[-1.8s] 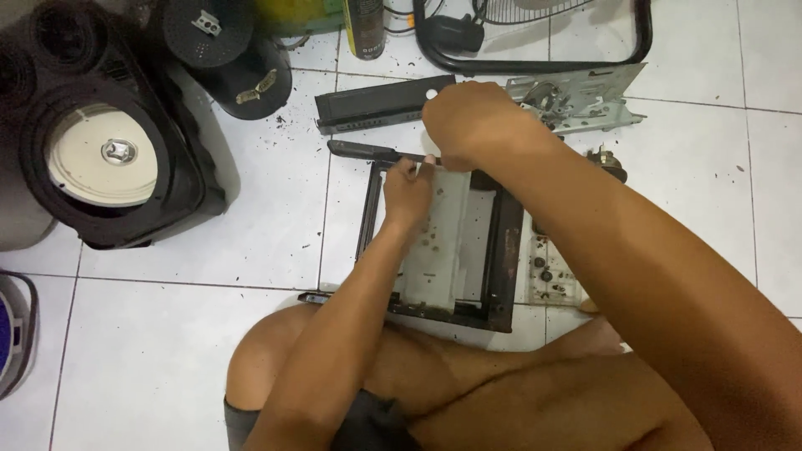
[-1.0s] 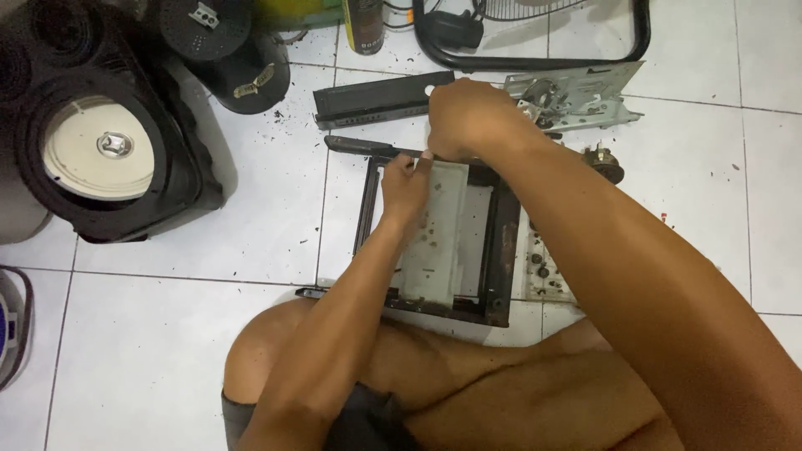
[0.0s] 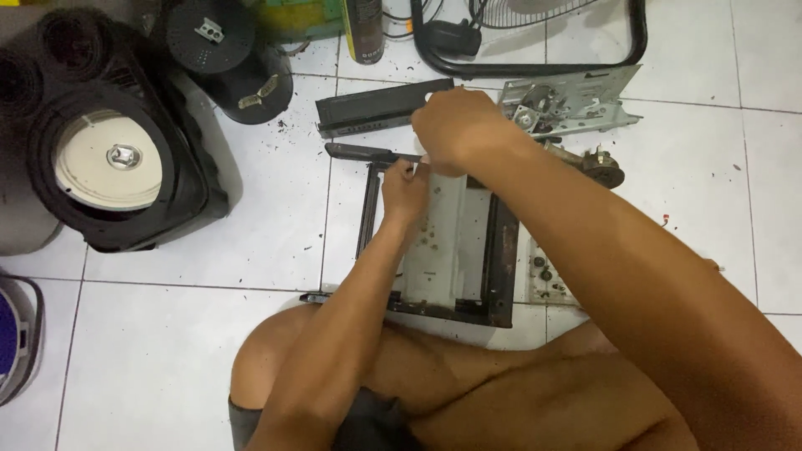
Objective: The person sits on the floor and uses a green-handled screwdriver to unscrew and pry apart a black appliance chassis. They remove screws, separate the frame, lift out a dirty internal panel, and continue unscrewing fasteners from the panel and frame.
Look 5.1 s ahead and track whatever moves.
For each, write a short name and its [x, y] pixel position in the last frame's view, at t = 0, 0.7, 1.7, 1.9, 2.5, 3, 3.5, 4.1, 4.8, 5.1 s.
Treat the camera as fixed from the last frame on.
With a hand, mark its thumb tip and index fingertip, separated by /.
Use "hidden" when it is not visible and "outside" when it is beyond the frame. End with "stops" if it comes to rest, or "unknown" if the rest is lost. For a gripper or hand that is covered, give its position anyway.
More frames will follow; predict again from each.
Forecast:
green-handled screwdriver: hidden hidden [485, 256] [488, 254] [487, 248] [484, 247] [485, 249] [484, 249] [482, 262] [490, 292]
black chassis frame with grey panel: [435, 241] [435, 241] [443, 244] [449, 240] [451, 242] [452, 240] [453, 237] [455, 237] [459, 244] [461, 248]
left hand: [425, 164]/[427, 178] [427, 163]/[427, 178] [433, 161]/[413, 169] [443, 169]/[422, 172] [421, 291]/[408, 279] [427, 326]/[404, 292] [433, 323]/[407, 298] [431, 322]/[413, 302] [423, 271]/[412, 276] [428, 272]/[415, 272]
right hand: [440, 159]/[448, 143] [450, 146]/[449, 162] [475, 273]/[479, 276] [473, 278]/[470, 265] [476, 276]/[474, 273] [480, 267]/[478, 271] [479, 266]/[473, 271] [479, 265]/[472, 273] [477, 287]/[476, 300] [490, 328]/[498, 329]

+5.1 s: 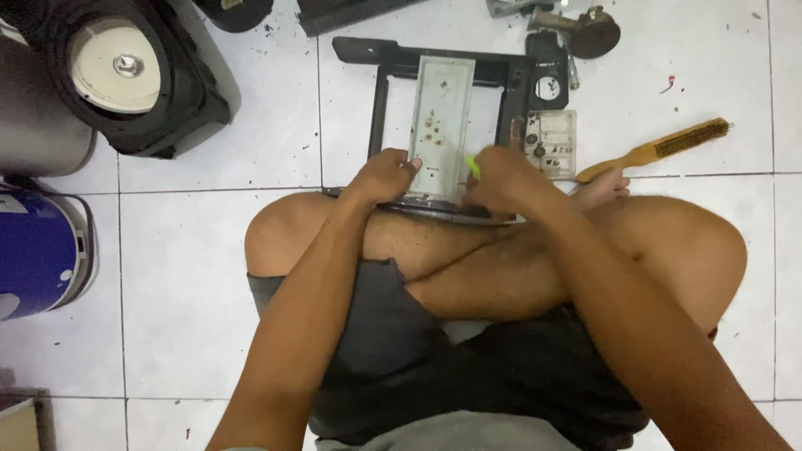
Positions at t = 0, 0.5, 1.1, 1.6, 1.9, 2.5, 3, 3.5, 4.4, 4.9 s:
green-handled screwdriver: [471, 164] [464, 176] [467, 170] [467, 171] [469, 171] [471, 170] [470, 170] [472, 171] [581, 61] [576, 82]
black chassis frame with grey panel: [445, 129] [432, 119] [431, 117] [432, 118] [432, 117] [433, 116] [433, 116] [435, 115] [441, 112] [446, 114]
left hand: [417, 160]/[410, 167] [411, 158]/[405, 159] [413, 166]/[404, 174] [423, 173]/[412, 173] [419, 180]/[411, 174] [419, 183]/[408, 171] [423, 184]/[407, 178] stops
right hand: [472, 197]/[484, 202] [481, 192]/[484, 193] [475, 194]/[476, 191] [473, 195]/[477, 194] [472, 197]/[480, 193] [474, 197]/[478, 192] [476, 198]/[479, 193] [478, 198]/[482, 192] [576, 84]/[583, 90] [579, 110]/[570, 111]

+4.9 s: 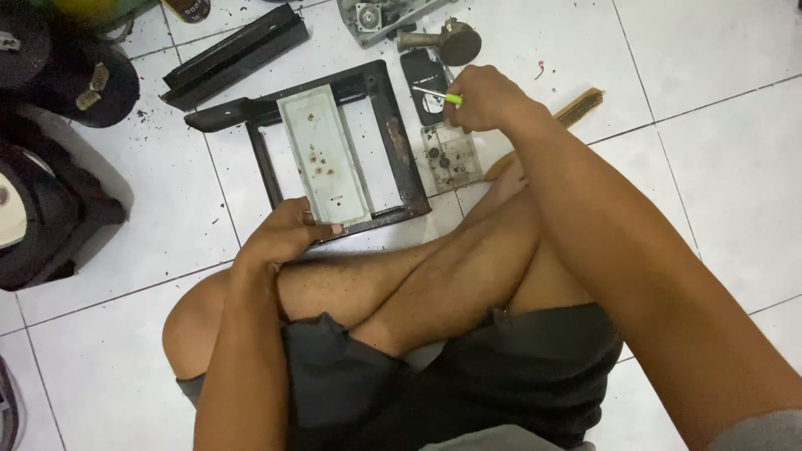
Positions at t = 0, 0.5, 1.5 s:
green-handled screwdriver: [449, 98] [437, 118] [438, 114]

